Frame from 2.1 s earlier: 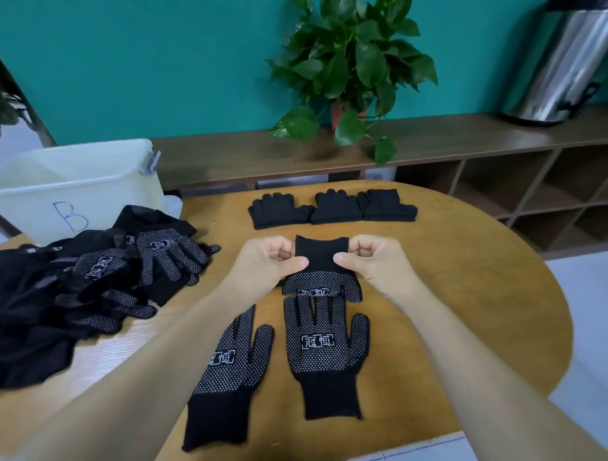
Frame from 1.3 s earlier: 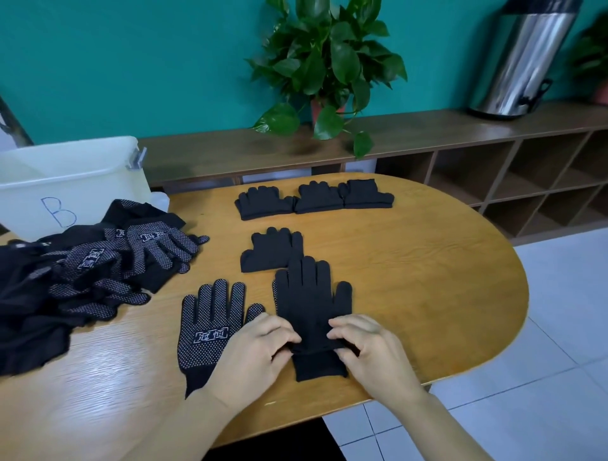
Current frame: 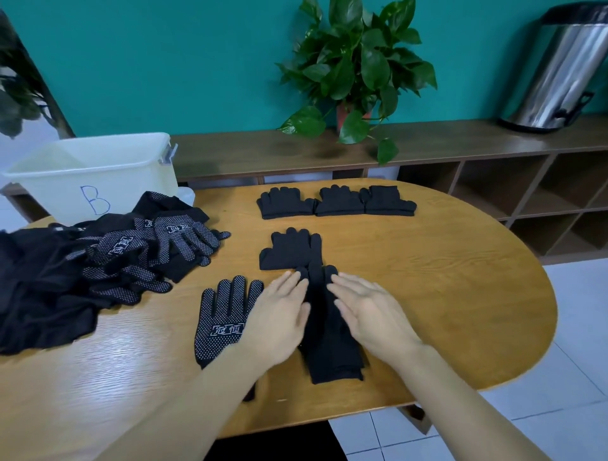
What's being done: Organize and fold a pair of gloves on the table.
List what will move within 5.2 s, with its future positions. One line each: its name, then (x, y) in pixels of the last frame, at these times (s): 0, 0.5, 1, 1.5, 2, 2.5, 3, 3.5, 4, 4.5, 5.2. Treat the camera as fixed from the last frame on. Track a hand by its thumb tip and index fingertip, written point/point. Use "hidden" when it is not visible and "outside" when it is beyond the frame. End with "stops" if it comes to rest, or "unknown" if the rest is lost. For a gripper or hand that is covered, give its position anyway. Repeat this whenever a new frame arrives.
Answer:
black dotted work glove: (325, 323) (325, 324) (325, 324) (326, 318) (325, 320) (324, 319) (318, 303) (319, 299) (319, 299) (317, 295) (293, 208)
black dotted work glove: hidden hidden hidden hidden hidden (331, 342) (319, 312) (322, 314) (324, 316) (318, 306) (295, 218)
left hand: (306, 297)/(306, 270) (322, 315)/(316, 276) (308, 348)/(308, 311) (316, 375)/(317, 355) (315, 376)/(322, 338) (303, 338)/(313, 330) (305, 301)/(300, 304) (324, 330)/(319, 290) (313, 338)/(315, 299) (311, 322)/(313, 299) (265, 240)/(283, 205)
right hand: (341, 304)/(332, 286) (324, 310)/(325, 273) (349, 331)/(349, 295) (325, 370)/(334, 344) (331, 370)/(324, 344) (350, 341)/(349, 313) (328, 306)/(342, 290) (323, 324)/(326, 300) (339, 335)/(343, 309) (333, 335)/(325, 297) (315, 234)/(306, 204)

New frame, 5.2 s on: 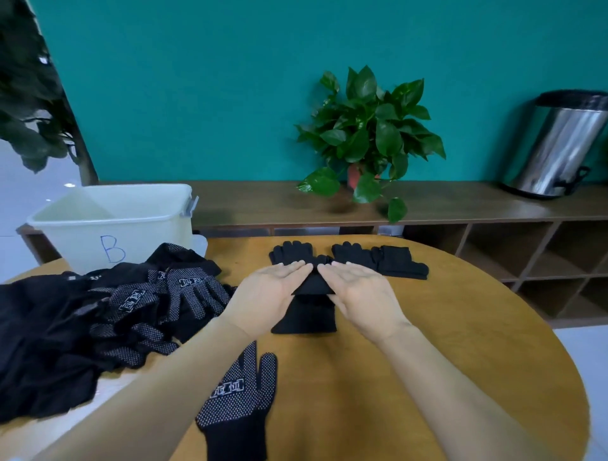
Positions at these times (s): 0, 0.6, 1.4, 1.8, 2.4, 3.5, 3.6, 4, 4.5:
black dotted work glove: (313, 278) (303, 313) (300, 315) (350, 316) (411, 292) (417, 283) stops
folded black gloves: (306, 316) (306, 316) (306, 301) (360, 302) (418, 273) (414, 271) stops
left hand: (281, 306)/(303, 272) (276, 330)/(299, 303) (285, 346)/(288, 324) (344, 333)/(349, 311) (410, 301)/(416, 282) (358, 312)/(351, 282) (329, 320)/(316, 286) (166, 387)/(176, 343) (151, 287)/(160, 270)
right hand: (333, 303)/(325, 273) (324, 324)/(307, 300) (307, 345)/(305, 320) (361, 347)/(359, 322) (426, 315)/(422, 295) (378, 317)/(381, 292) (357, 318)/(359, 289) (232, 350)/(240, 308) (199, 292)/(203, 282)

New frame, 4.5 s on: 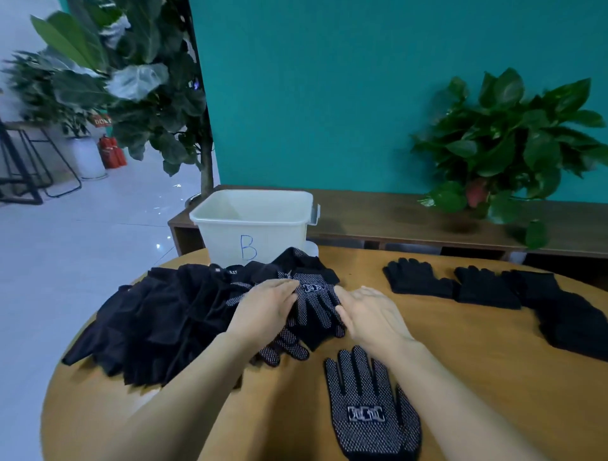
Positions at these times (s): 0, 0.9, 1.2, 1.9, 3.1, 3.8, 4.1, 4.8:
black dotted work glove: (313, 295) (314, 301) (311, 303) (305, 302) (370, 345) (372, 305) (371, 287) (385, 351)
left hand: (295, 289)/(298, 274) (304, 278)/(299, 275) (300, 298)/(295, 295) (296, 297)/(291, 300) (352, 288)/(341, 302) (352, 277)/(348, 270) (354, 271)/(350, 266) (358, 347)/(357, 346)
right hand: (338, 301)/(337, 290) (320, 300)/(331, 291) (325, 309)/(331, 304) (309, 296)/(317, 287) (384, 304)/(404, 320) (379, 272)/(396, 284) (378, 267)/(397, 280) (398, 352)/(424, 364)

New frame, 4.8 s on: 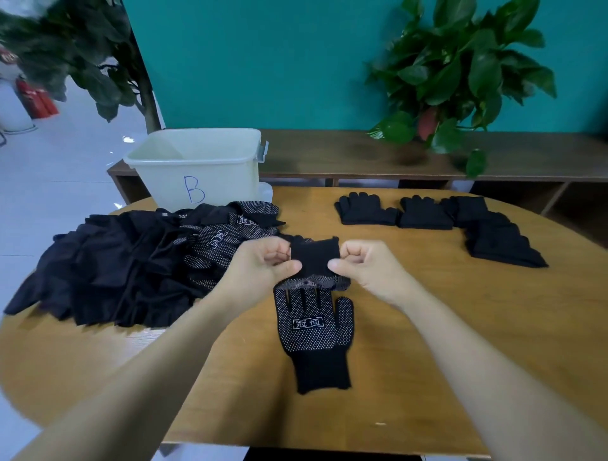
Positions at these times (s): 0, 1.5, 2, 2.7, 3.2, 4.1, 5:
black dotted work glove: (315, 335) hidden hidden hidden hidden (354, 358) (343, 325)
black dotted work glove: (313, 264) (315, 334) (356, 347) (356, 347) (353, 338) (354, 331) (343, 311)
left hand: (296, 267)/(294, 266) (289, 305)/(294, 284) (351, 326)/(340, 285) (344, 385)/(336, 329) (350, 400)/(350, 379) (333, 358)/(341, 350) (323, 321)/(318, 301)
right hand: (331, 267)/(350, 273) (342, 311)/(326, 286) (348, 316)/(346, 280) (397, 361)/(382, 314) (361, 391)/(361, 356) (378, 359)/(377, 337) (368, 320)/(372, 307)

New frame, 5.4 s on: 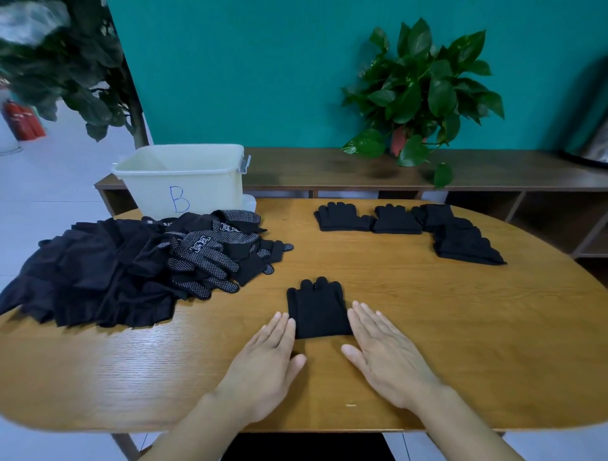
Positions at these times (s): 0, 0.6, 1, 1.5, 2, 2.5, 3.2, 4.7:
black dotted work glove: (319, 318) (348, 293) (369, 266) (373, 263) stops
black dotted work glove: (318, 306) (346, 282) (367, 258) (378, 258) stops
black dotted work glove: (202, 252) (202, 252) (202, 252) (202, 252) (202, 252) (187, 264) (215, 254) (215, 212)
left hand: (307, 357)/(301, 307) (331, 338)/(340, 309) (363, 274)/(370, 253) (330, 278)/(332, 256) (179, 272)/(182, 259) (152, 272)/(155, 258) (167, 279)/(176, 269) (197, 196)/(200, 195)
right hand: (347, 344)/(348, 299) (369, 314)/(357, 296) (387, 284)/(379, 268) (371, 287)/(368, 267) (247, 281)/(246, 264) (184, 263)/(181, 249) (237, 287)/(225, 273) (217, 179)/(217, 178)

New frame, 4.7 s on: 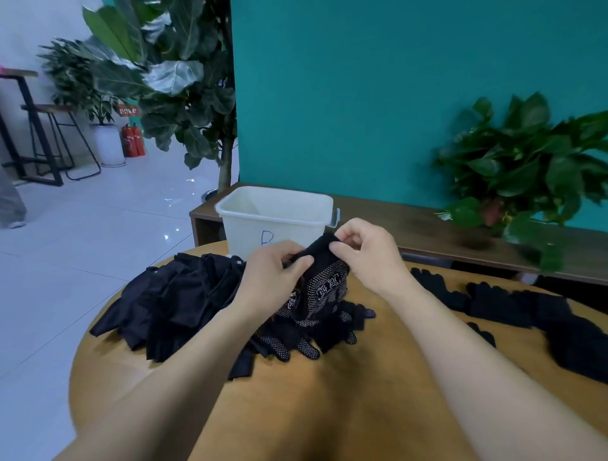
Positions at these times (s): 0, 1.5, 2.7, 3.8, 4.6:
black dotted work glove: (320, 276) (386, 323) (456, 341) (438, 451) (431, 446)
left hand: (308, 258)/(311, 258) (390, 271)/(401, 268) (441, 300)/(433, 295) (403, 425)/(417, 413) outside/(413, 415)
right hand: (330, 244)/(334, 245) (426, 293)/(421, 261) (474, 307)/(488, 309) (494, 455)/(471, 424) outside/(446, 410)

